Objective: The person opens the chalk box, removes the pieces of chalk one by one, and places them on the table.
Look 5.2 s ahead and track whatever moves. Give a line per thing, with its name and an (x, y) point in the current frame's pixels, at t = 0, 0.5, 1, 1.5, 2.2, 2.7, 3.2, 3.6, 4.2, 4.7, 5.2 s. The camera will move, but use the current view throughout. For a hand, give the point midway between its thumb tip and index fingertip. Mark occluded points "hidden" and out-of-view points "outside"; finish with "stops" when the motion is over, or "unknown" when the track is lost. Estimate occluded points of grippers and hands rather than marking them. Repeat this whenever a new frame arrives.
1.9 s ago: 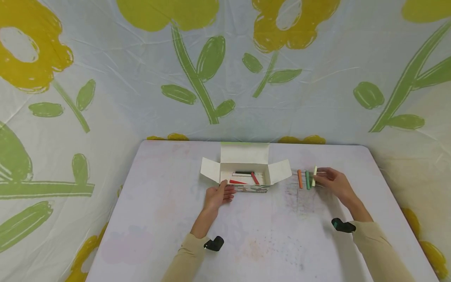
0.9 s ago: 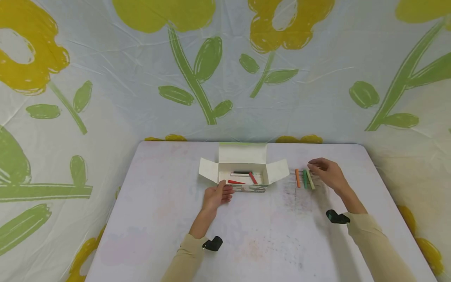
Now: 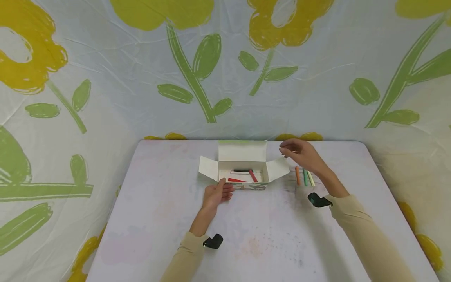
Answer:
red chalk stick: (236, 180) (236, 180) (236, 180) (236, 180) (236, 180) (242, 175) (262, 161) (278, 155) (300, 158) (313, 167) (318, 178)
right hand: (288, 149) (266, 159) (250, 171) (243, 178) (245, 180) (250, 175) (268, 162) (284, 154) (308, 156) (321, 166) (326, 176)

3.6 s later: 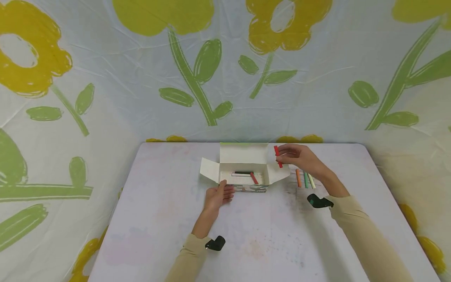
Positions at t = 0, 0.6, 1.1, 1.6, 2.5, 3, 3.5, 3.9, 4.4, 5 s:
red chalk stick: (278, 157) (301, 159) (314, 169) (319, 179) stops
right hand: (285, 156) (308, 158) (321, 168) (326, 177) (322, 165) (311, 157) (290, 155) (271, 162) (258, 171) (261, 176)

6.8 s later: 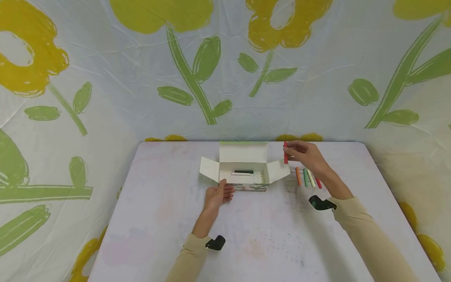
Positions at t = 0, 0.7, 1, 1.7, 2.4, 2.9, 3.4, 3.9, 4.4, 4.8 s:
pinkish red chalk stick: (285, 153) (314, 158) (321, 164) (324, 177) stops
right hand: (293, 149) (321, 153) (327, 160) (331, 173) (329, 166) (320, 155) (304, 148) (279, 153) (259, 165) (249, 175)

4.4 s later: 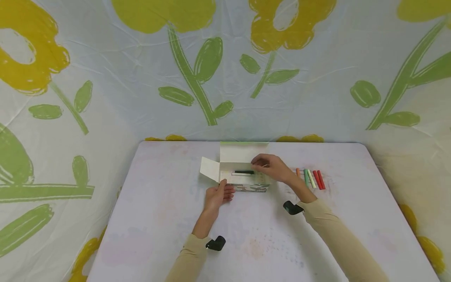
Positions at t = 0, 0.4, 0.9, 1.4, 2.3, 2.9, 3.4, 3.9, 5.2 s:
white chalk stick: hidden hidden hidden hidden (257, 168) (275, 156) (297, 151) (301, 165) (291, 181)
right hand: (260, 166) (250, 176) (247, 183) (248, 184) (262, 167) (284, 154) (305, 151) (309, 164) (297, 176)

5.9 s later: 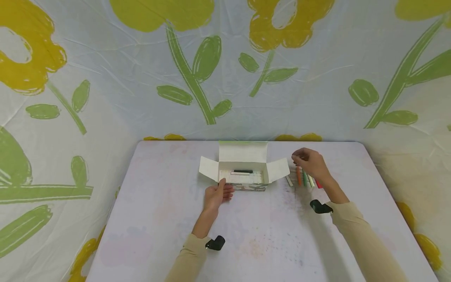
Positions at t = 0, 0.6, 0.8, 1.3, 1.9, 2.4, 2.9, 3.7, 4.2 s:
white chalk stick: (240, 174) (240, 174) (240, 174) (240, 174) (240, 174) (236, 177) (238, 176) (240, 174) (251, 165)
right hand: (301, 157) (286, 147) (278, 149) (257, 162) (247, 174) (248, 175) (248, 178) (251, 176) (260, 168)

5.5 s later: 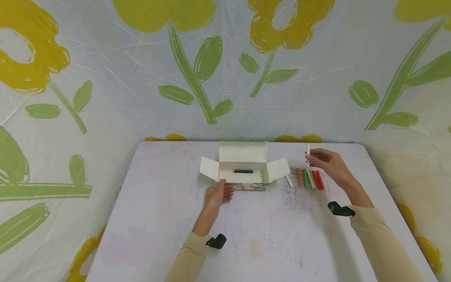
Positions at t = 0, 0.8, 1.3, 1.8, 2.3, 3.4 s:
white chalk stick: (308, 155) (326, 175) stops
right hand: (315, 156) (333, 175) (334, 177) (334, 173) (326, 162) (280, 155)

